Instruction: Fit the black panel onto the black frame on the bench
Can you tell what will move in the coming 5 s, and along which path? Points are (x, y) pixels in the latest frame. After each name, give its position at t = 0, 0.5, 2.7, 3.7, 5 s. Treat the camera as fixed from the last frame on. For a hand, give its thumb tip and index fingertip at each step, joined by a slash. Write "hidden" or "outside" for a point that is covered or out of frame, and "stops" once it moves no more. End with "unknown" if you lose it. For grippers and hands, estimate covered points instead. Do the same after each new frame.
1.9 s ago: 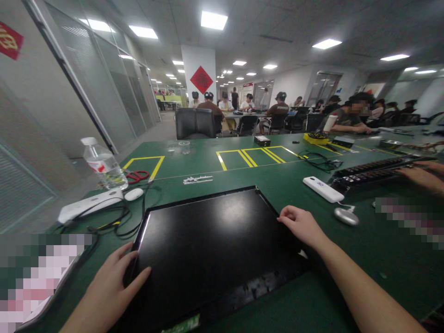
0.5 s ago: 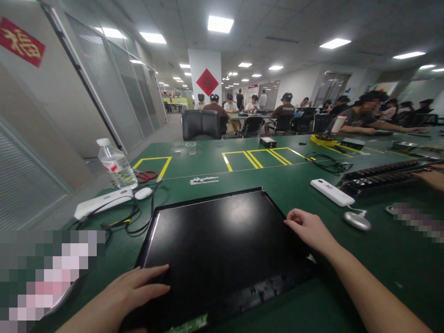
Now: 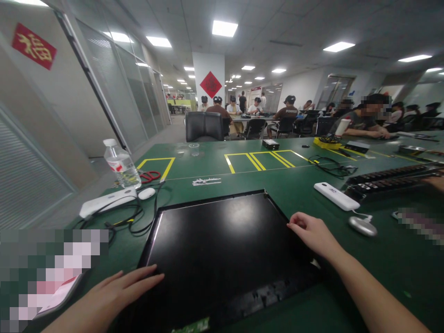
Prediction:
left hand: outside/(156, 280) outside/(159, 283) (137, 273)/(137, 282) (137, 272)/(137, 284) unknown

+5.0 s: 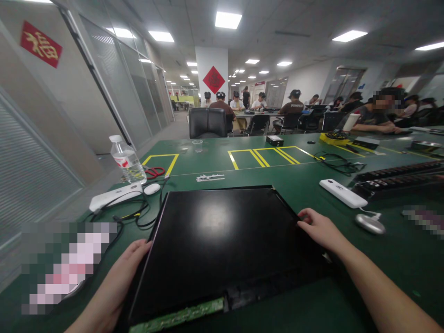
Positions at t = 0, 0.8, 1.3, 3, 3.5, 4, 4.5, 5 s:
black flat panel: (223, 236) (222, 241) (223, 240) (231, 226) (247, 232) (303, 193) (335, 186) (336, 188)
right hand: (300, 222)/(299, 219) (299, 223)/(297, 220) (301, 223)/(298, 220) (316, 207)/(299, 203) (338, 209)/(311, 201) (357, 208)/(346, 198) (357, 204)/(377, 213) (353, 203)/(370, 205)

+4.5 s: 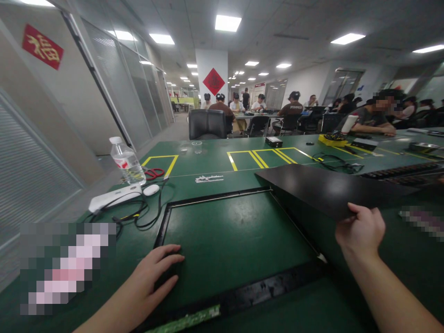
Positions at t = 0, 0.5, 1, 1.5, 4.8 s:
black flat panel: (327, 187) (329, 189) (324, 187) (324, 187) (207, 235)
left hand: (172, 275)/(185, 261) (171, 276)/(184, 261) (171, 278)/(185, 263) (169, 278)/(183, 264) (147, 250)/(146, 225)
right hand: (347, 204)/(366, 213) (344, 204)/(361, 206) (335, 204)/(350, 207) (334, 204)/(349, 207) (302, 212)/(299, 210)

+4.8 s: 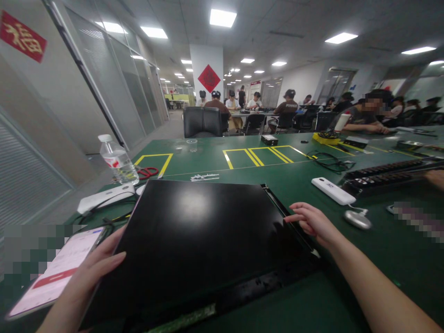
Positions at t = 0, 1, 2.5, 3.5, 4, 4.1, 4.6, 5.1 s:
black flat panel: (198, 236) (207, 237) (215, 241) (215, 241) (215, 240) (215, 241) (224, 243) (220, 244)
left hand: (133, 254)/(132, 227) (151, 255)/(146, 231) (165, 257)/(156, 236) (163, 258)/(156, 233) (157, 246)/(155, 229) (155, 245)/(156, 232) (156, 254)/(156, 246) (157, 264)/(159, 246)
right hand: (294, 209)/(291, 208) (295, 209)/(296, 211) (289, 218)/(287, 212) (290, 218)/(288, 214) (290, 218)/(289, 215) (290, 218)/(288, 215) (289, 218)/(288, 215) (287, 218)/(287, 218)

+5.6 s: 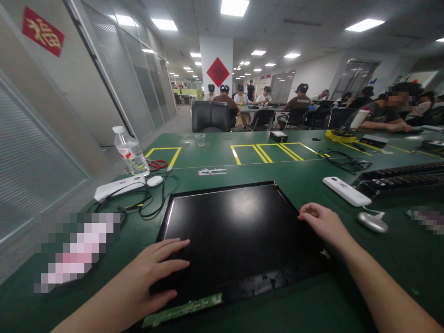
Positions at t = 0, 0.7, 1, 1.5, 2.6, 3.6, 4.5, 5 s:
left hand: (168, 288)/(190, 267) (164, 293)/(186, 292) (161, 295)/(174, 304) stops

